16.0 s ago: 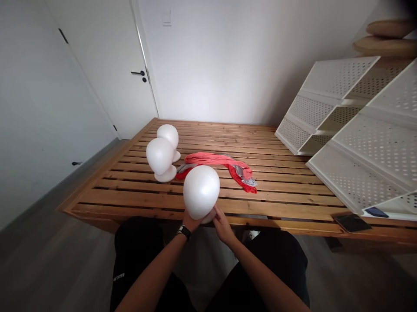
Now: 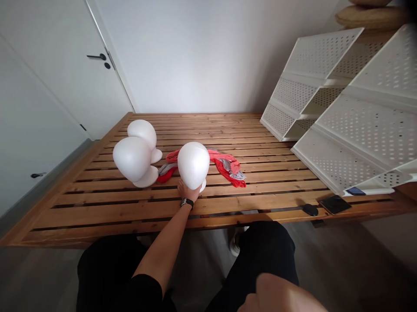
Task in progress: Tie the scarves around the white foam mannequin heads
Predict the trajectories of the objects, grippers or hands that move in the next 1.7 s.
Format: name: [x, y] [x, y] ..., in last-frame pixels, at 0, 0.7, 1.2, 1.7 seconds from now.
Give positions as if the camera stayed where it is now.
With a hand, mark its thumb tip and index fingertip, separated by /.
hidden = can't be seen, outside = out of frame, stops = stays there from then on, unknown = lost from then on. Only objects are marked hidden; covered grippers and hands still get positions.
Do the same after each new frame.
coral pink scarf: [215, 156] [215, 156] [211, 153] [230, 110]

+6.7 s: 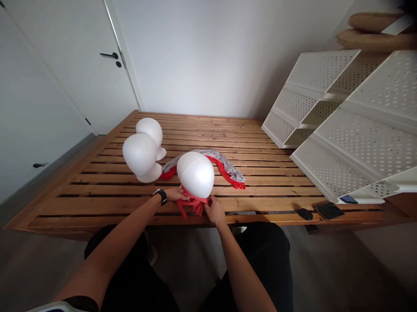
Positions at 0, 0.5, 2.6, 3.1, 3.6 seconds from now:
white foam mannequin head: [196, 175] [196, 175] [188, 179] stops
coral pink scarf: [194, 202] [191, 202] [185, 205] hidden hidden
left hand: [191, 199]/[188, 200] [189, 196]/[189, 198] [185, 209]/[181, 217] unknown
right hand: [206, 203]/[206, 202] [200, 201]/[199, 201] [179, 186]/[188, 155] [173, 183]/[189, 156] [177, 184]/[191, 156]

